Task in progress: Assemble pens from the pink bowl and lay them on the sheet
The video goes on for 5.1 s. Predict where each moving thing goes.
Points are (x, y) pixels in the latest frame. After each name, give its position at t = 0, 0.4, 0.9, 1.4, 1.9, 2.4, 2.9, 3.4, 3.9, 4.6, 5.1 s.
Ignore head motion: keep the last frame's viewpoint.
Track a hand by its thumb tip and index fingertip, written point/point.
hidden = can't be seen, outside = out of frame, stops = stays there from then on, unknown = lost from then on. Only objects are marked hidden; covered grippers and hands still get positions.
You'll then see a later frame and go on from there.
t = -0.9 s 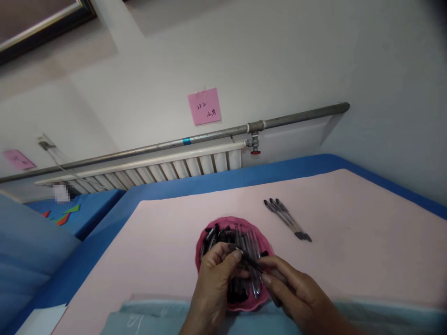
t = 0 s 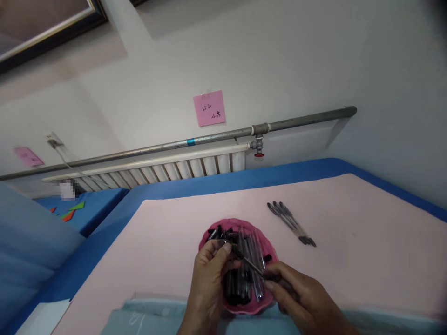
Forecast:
clear pen with black grip: (254, 266) (252, 263) (253, 262) (254, 263) (259, 268) (268, 243) (266, 244) (258, 268) (246, 269) (294, 214) (298, 219)
clear pen cap with black clip: hidden hidden hidden hidden hidden hidden hidden (210, 236) (213, 236) (281, 196) (285, 205)
left hand: (231, 242)/(228, 245) (225, 238)/(222, 242) (224, 238)/(219, 242) (223, 239)/(220, 242) (225, 240)/(222, 244) (211, 236)/(211, 236) (214, 246)/(219, 244) (213, 235)/(211, 234) (215, 236)/(213, 236) (228, 243)/(227, 242) (215, 238)/(215, 242)
right hand: (265, 279)/(263, 285) (266, 275)/(262, 278) (268, 276)/(265, 278) (266, 277)/(262, 272) (268, 278)/(267, 284) (272, 252)/(271, 258) (271, 254)/(271, 259) (264, 277)/(262, 282) (263, 285)/(261, 294) (303, 228)/(301, 234) (305, 225)/(303, 226)

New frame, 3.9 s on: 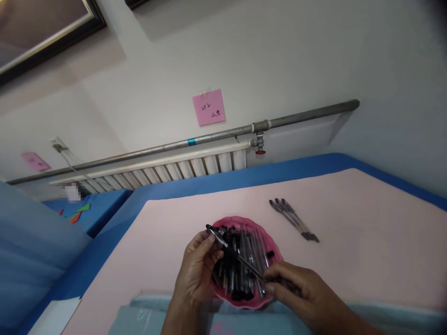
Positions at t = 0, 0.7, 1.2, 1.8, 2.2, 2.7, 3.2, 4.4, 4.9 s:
clear pen with black grip: (249, 265) (296, 211) (301, 216) stops
clear pen cap with black clip: (216, 234) (283, 193) (288, 202) stops
left hand: (218, 234)/(216, 234) (230, 241)/(230, 239) (218, 236)/(218, 240) (224, 258)/(226, 257) (221, 252)/(224, 254) (224, 250)/(228, 256) (229, 248)/(230, 256) (225, 237)/(222, 236) (227, 237)/(224, 237)
right hand: (266, 281)/(264, 289) (306, 224)/(303, 230) (308, 221)/(306, 222) (286, 251)/(279, 256) (282, 254)/(273, 256) (258, 268)/(257, 262) (266, 250)/(256, 248) (274, 288)/(254, 278) (272, 291)/(254, 281)

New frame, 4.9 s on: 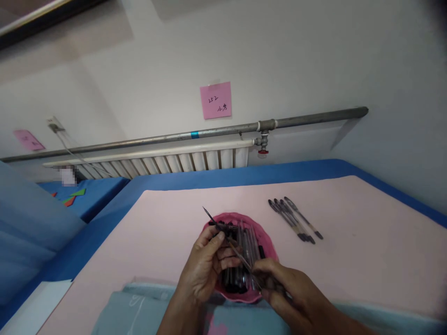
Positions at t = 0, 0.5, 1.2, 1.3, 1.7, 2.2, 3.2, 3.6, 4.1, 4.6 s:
clear pen barrel: (269, 286) (264, 292) (268, 256) (269, 254) (271, 253) (271, 250) (281, 265) (293, 243) (287, 248) (287, 250)
black ink refill: (226, 237) (228, 240) (265, 226) (271, 227) (271, 245) (272, 243) (291, 240) (301, 239) (296, 243) (295, 246)
left hand: (226, 232)/(223, 231) (229, 233)/(226, 231) (219, 229)/(220, 230) (220, 230)/(220, 231) (232, 252)/(236, 251) (244, 269)/(242, 264) (235, 240)/(233, 236) (249, 259)/(252, 256) (258, 265)/(253, 261) (257, 258)/(251, 257)
right hand: (267, 286)/(250, 276) (270, 292)/(249, 278) (270, 260)/(263, 248) (271, 259)/(263, 248) (271, 258)/(264, 247) (271, 259)/(264, 249) (274, 271)/(261, 258) (299, 235)/(294, 233) (293, 242)/(287, 240) (288, 243)/(289, 249)

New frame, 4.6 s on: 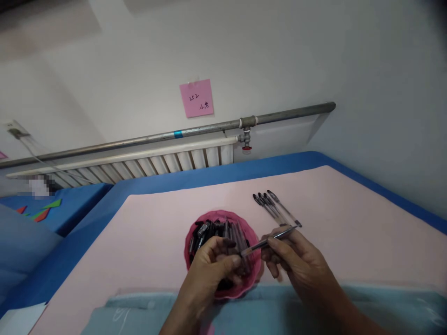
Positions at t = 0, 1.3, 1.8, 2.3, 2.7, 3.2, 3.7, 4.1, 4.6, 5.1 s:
clear pen barrel: (267, 242) (263, 244) (268, 249) (272, 254) (271, 256) (268, 255) (270, 256) (258, 268) (253, 269) (251, 268)
black ink refill: (274, 237) (269, 239) (271, 239) (266, 242) (263, 243) (261, 243) (263, 243) hidden hidden hidden
left hand: (240, 253)/(235, 253) (245, 255)/(244, 275) (239, 252)/(238, 266) (188, 231)/(191, 229) (180, 235)/(186, 231) (193, 226)/(198, 218) (196, 222)/(199, 221) (211, 238)/(210, 235) (218, 246)/(219, 241) (233, 249)/(231, 247)
right hand: (267, 235)/(269, 241) (266, 235)/(267, 241) (266, 233)/(264, 238) (260, 231)/(254, 234) (257, 234)/(251, 236) (254, 235)/(249, 235) (256, 236)/(249, 234) (250, 264)/(237, 257) (248, 272)/(236, 265) (246, 269)/(250, 271)

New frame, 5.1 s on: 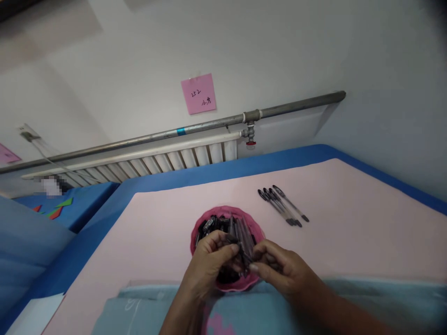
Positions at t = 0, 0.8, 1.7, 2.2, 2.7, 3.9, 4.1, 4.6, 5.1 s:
clear pen barrel: (257, 262) (255, 266) (258, 244) (259, 243) (248, 263) stops
left hand: (238, 244)/(236, 242) (236, 237)/(229, 248) (200, 244)/(206, 243) (207, 255)/(211, 255) (209, 236)/(213, 231) (218, 235)/(215, 228) (220, 231)/(216, 241) (224, 234)/(221, 235) (224, 236)/(221, 239)
right hand: (251, 263)/(255, 265) (253, 262)/(253, 274) (254, 245)/(256, 251) (255, 243)/(257, 247) (251, 269)/(242, 266) (249, 267)/(243, 272) (250, 267)/(242, 268) (250, 269)/(243, 268) (251, 271)/(242, 271)

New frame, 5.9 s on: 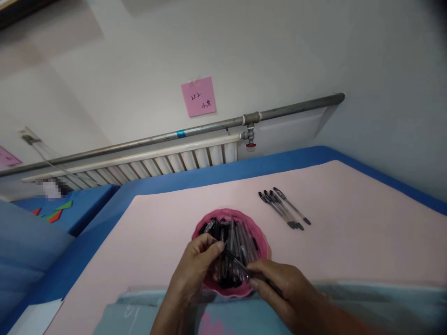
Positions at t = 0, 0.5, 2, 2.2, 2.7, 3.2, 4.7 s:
clear pen barrel: (249, 273) (256, 252) (269, 253) (249, 266) (248, 274) (255, 280) hidden
clear pen cap with black clip: hidden hidden (210, 235) (210, 231) (212, 244) (226, 255) hidden
left hand: (224, 240)/(217, 251) (202, 228)/(204, 231) (219, 234)/(218, 238) (210, 231)/(210, 237) (217, 244)/(211, 243) (233, 254)/(226, 252) (166, 324)/(172, 307)
right hand: (253, 278)/(243, 275) (255, 255)/(252, 260) (266, 255)/(261, 260) (260, 277)/(258, 287) (258, 287)/(256, 296) (259, 277)/(255, 284) unknown

